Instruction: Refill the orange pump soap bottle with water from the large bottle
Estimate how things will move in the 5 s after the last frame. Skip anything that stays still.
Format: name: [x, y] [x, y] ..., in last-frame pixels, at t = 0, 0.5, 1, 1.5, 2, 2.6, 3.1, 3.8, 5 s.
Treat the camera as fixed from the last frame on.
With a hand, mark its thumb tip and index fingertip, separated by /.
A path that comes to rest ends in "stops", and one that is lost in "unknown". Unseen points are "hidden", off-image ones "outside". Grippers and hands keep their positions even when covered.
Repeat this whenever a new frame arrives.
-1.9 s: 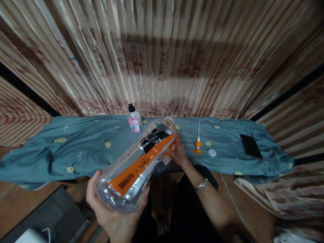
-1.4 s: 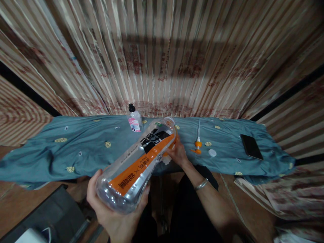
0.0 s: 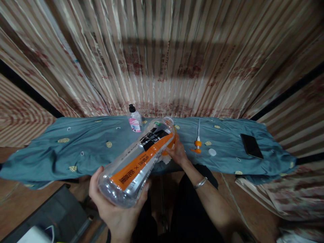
left hand: [144, 179]/[98, 169] [145, 179]/[99, 171] [143, 179]/[100, 168] [139, 180]/[98, 168] [143, 177]/[102, 167] [148, 181]/[105, 169] [141, 186]/[103, 172] [146, 182]/[103, 169] [144, 181]/[101, 169]
right hand: [159, 145]/[167, 133] [159, 145]/[167, 134] [159, 146]/[167, 134] [159, 146]/[168, 130] [159, 145]/[171, 128] [160, 146]/[166, 136] stops

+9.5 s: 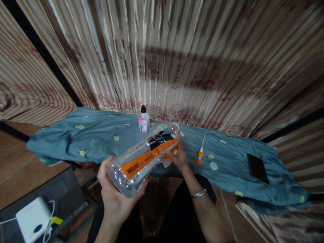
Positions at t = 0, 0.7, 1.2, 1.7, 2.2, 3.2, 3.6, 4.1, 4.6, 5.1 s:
left hand: [141, 179]/[108, 158] [139, 179]/[109, 158] [140, 179]/[109, 158] [143, 177]/[110, 156] [145, 177]/[112, 156] [144, 174]/[112, 153] [142, 172]/[114, 152] [143, 172]/[113, 152] [143, 173]/[111, 153] [141, 173]/[110, 153]

